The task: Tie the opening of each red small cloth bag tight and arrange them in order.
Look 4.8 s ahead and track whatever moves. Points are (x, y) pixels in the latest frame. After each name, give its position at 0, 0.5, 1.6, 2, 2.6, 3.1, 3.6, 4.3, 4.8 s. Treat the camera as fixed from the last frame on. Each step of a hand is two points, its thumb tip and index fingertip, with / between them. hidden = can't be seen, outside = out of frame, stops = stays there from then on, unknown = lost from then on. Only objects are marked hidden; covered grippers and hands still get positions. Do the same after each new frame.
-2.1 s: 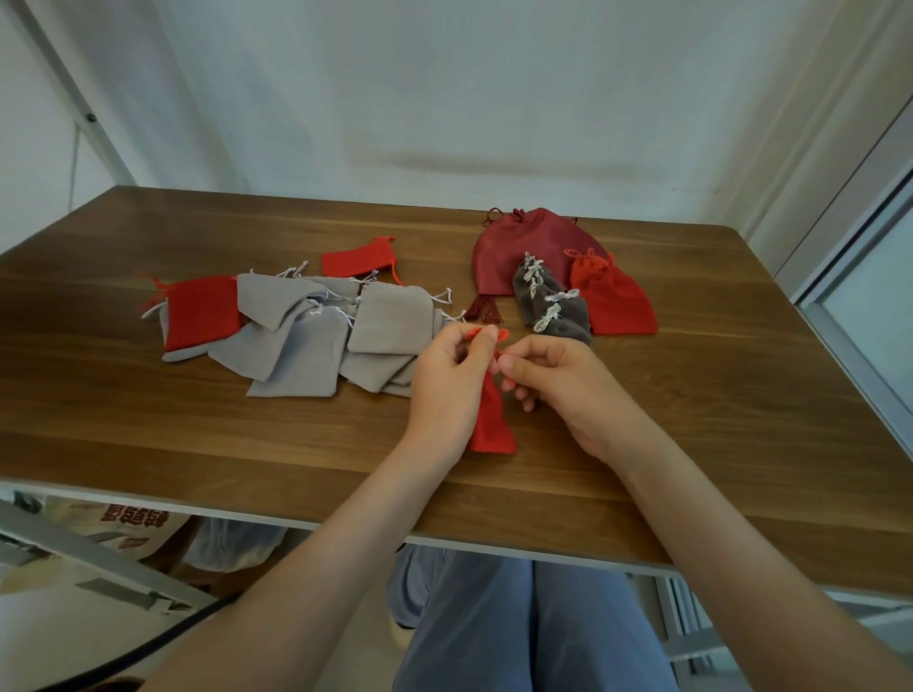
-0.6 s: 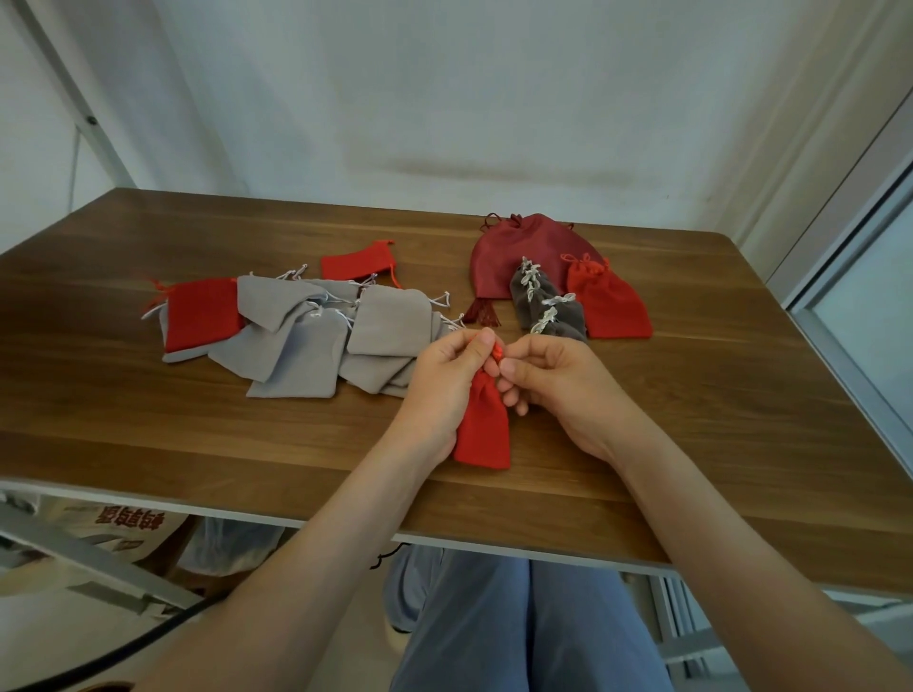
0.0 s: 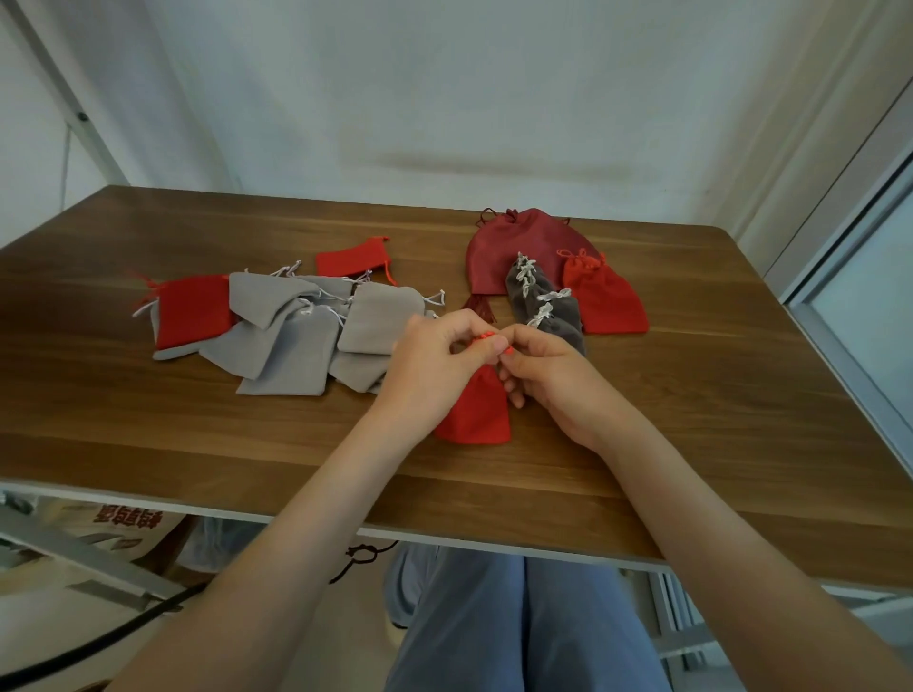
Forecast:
small red drawstring bag: (479, 408) (475, 399) (485, 420) (485, 412) (478, 402) (479, 403) (484, 381) (632, 310) (612, 323)
left hand: (511, 334)/(510, 343) (501, 332)/(509, 340) (482, 363)/(482, 358) (477, 359)/(486, 351) (491, 348)/(447, 307) (487, 343)/(467, 353) (459, 332)/(455, 339) (540, 279)/(536, 280) (521, 305)/(521, 307)
right hand: (493, 353)/(486, 358) (494, 348)/(486, 355) (485, 360)/(484, 374) (500, 330)/(497, 365) (497, 343)/(493, 359) (500, 341)/(493, 356) (520, 330)/(509, 345) (644, 283)/(646, 272) (628, 299)/(631, 272)

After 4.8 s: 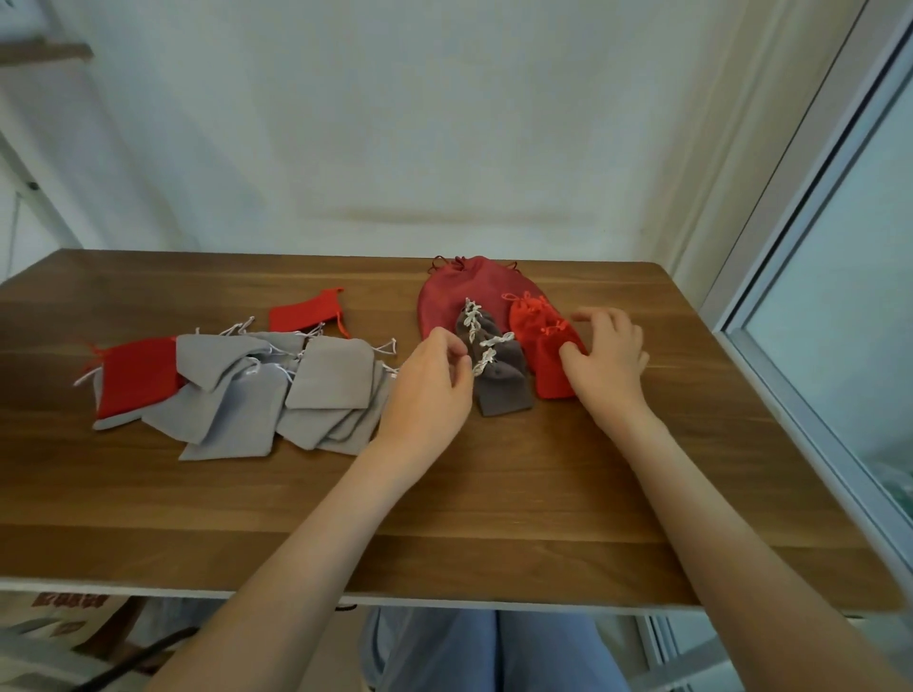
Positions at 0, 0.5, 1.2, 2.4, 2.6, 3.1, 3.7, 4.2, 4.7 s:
small red drawstring bag: (138, 374) (138, 374) (124, 369) (459, 428) (458, 440) (465, 436) (442, 479) (436, 496) (450, 459)
left hand: (463, 353)/(463, 355) (272, 357)/(286, 348) (163, 376)/(164, 387) (425, 343)/(435, 372) (421, 347)/(444, 374) (426, 351)/(453, 364) (444, 374)/(448, 367) (456, 389)/(447, 361) (453, 381)/(456, 392)
right hand: (566, 340)/(568, 313) (392, 358)/(383, 320) (271, 399)/(247, 375) (482, 360)/(470, 371) (507, 375)/(489, 378) (502, 380)/(473, 340) (428, 444)/(454, 422) (436, 416)/(443, 427) (461, 379)/(457, 378)

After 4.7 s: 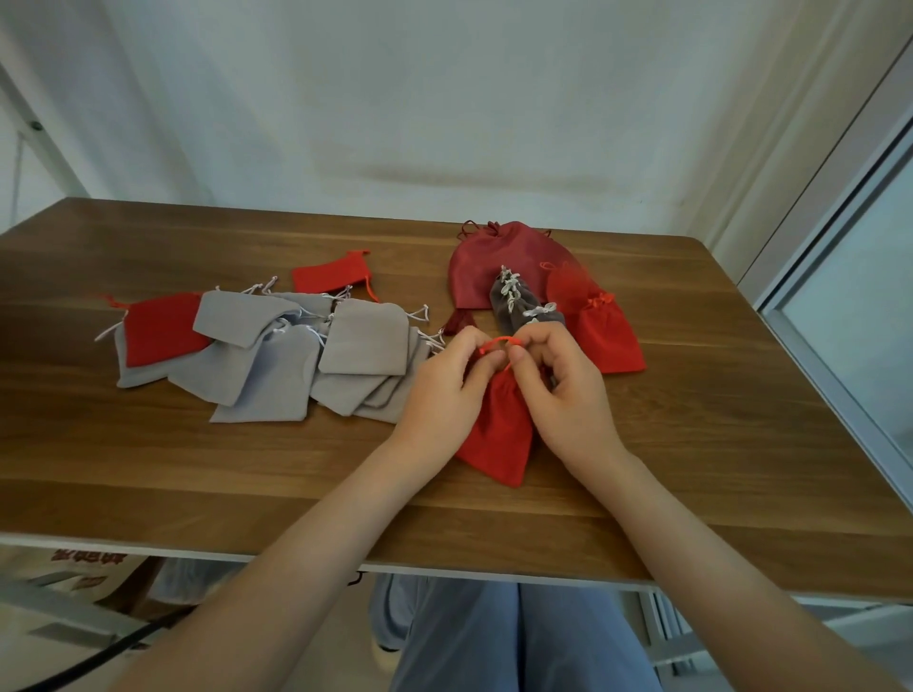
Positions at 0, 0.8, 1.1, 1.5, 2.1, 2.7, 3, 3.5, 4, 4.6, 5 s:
small red drawstring bag: (499, 431) (531, 449) (525, 443) (532, 446) (503, 409) (500, 430) (496, 447) (513, 435) (485, 393) (491, 418) (486, 414)
left hand: (500, 351)/(502, 362) (508, 381)/(498, 412) (516, 369)/(517, 339) (522, 378)/(522, 377) (509, 345)/(526, 341) (524, 356)/(521, 376) (529, 374)/(527, 384) (510, 373)/(506, 378) (468, 320)/(498, 329) (496, 345)/(497, 316) (485, 343)/(499, 341)
right hand: (509, 349)/(507, 347) (505, 361)/(494, 365) (513, 354)/(506, 354) (512, 355)/(510, 367) (494, 363)/(500, 369) (524, 351)/(506, 321) (509, 372)/(508, 374) (521, 362)/(524, 342) (523, 354)/(512, 350) (532, 337)/(530, 364) (508, 357)/(492, 350)

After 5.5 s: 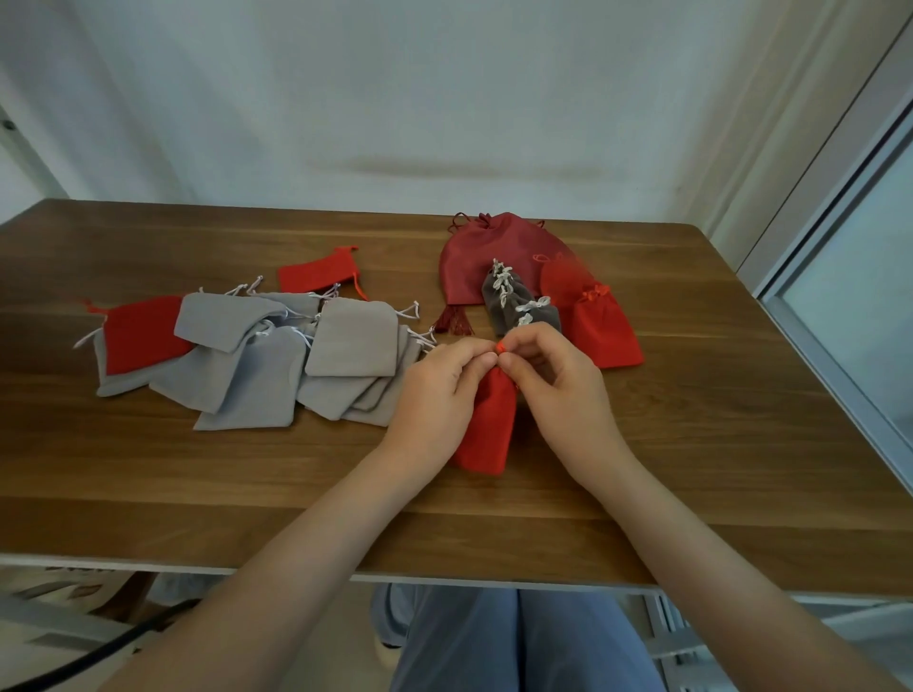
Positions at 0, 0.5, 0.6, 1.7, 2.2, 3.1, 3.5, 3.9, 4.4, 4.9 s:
small red drawstring bag: (489, 422) (487, 433) (487, 433) (486, 430) (499, 424) (508, 446) (493, 448) (481, 443) (476, 439) (475, 434)
left hand: (491, 352)/(507, 343) (501, 352)/(506, 366) (499, 347)/(506, 366) (490, 345)/(501, 342) (496, 341)/(511, 340) (493, 383)/(486, 380) (488, 364)/(488, 357) (467, 379)/(469, 377) (475, 364)/(474, 379) (484, 363)/(483, 368)
right hand: (499, 357)/(495, 348) (498, 362)/(493, 347) (498, 359)/(495, 345) (488, 367)/(479, 362) (495, 358)/(493, 365) (490, 373)/(485, 386) (483, 376)/(479, 394) (489, 369)/(489, 389) (492, 365)/(489, 379) (495, 362)/(493, 376)

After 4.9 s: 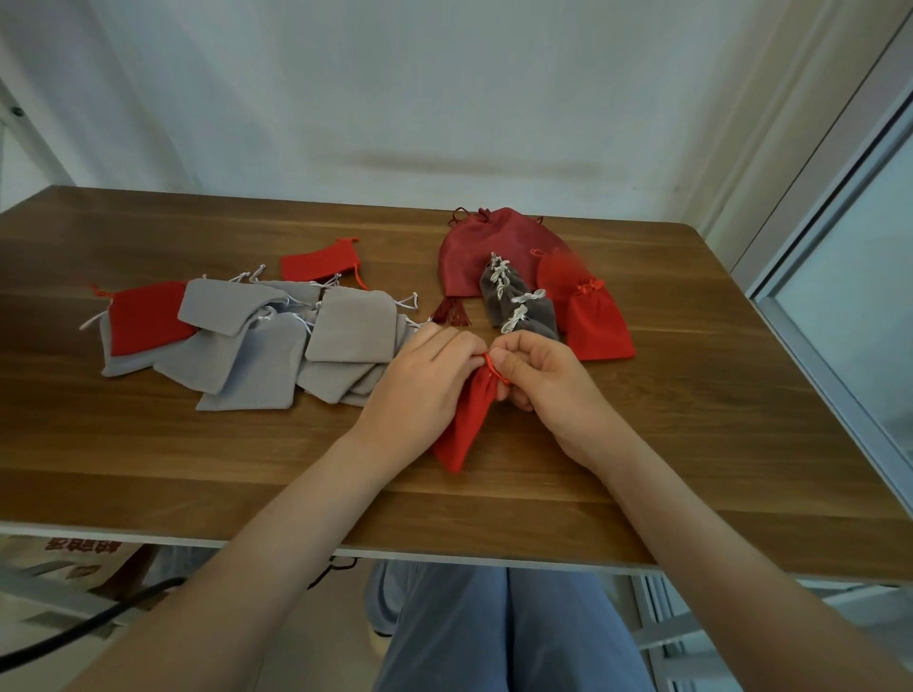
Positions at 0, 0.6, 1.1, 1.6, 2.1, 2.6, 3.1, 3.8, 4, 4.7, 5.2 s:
small red drawstring bag: (469, 418) (454, 408) (469, 405) (543, 374) (605, 356) (619, 355) stops
small red drawstring bag: (148, 317) (148, 317) (148, 317) (148, 317) (148, 317) (148, 317) (148, 317) (199, 305) (203, 303) (306, 267) (434, 335)
left hand: (479, 351)/(478, 356) (469, 343)/(462, 341) (450, 339)/(451, 349) (510, 313)/(501, 318) (531, 331)/(541, 320) (420, 316)/(427, 312) (162, 304)/(149, 264) (208, 328)/(216, 333) (207, 325)/(209, 334) (304, 303)/(307, 296) (378, 273)/(388, 291)
right hand: (490, 350)/(488, 363) (480, 352)/(473, 363) (504, 350)/(495, 365) (534, 337)/(542, 315) (623, 327)/(626, 307) (498, 318)/(479, 260) (347, 331)/(317, 288) (279, 336)/(261, 291) (276, 346)/(252, 289) (314, 240)/(299, 256) (432, 294)/(457, 236)

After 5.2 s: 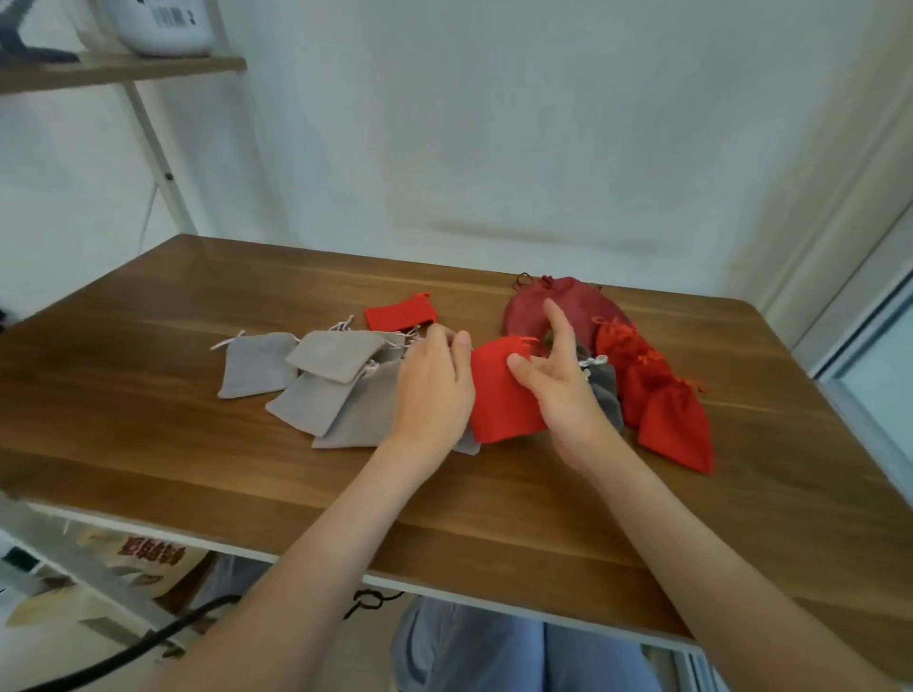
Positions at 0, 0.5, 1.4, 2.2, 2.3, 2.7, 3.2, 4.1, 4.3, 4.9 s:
small red drawstring bag: (504, 390) (519, 421) (508, 395) (515, 419) (512, 417) (513, 442) (508, 440) (515, 444) (507, 421) (486, 425)
left hand: (464, 332)/(469, 348) (495, 351)/(474, 403) (497, 362)/(504, 392) (490, 358)/(505, 354) (493, 360)/(504, 357) (486, 357)/(501, 377) (495, 376)/(504, 404) (527, 383)/(535, 393) (503, 360)/(517, 379) (481, 355)/(502, 357)
right hand: (509, 354)/(535, 304) (560, 371)/(549, 382) (504, 371)/(499, 354) (505, 365)/(502, 374) (502, 365)/(498, 370) (495, 369)/(500, 378) (503, 374)/(495, 369) (514, 357)/(499, 349) (504, 359)/(491, 345) (499, 378)/(511, 391)

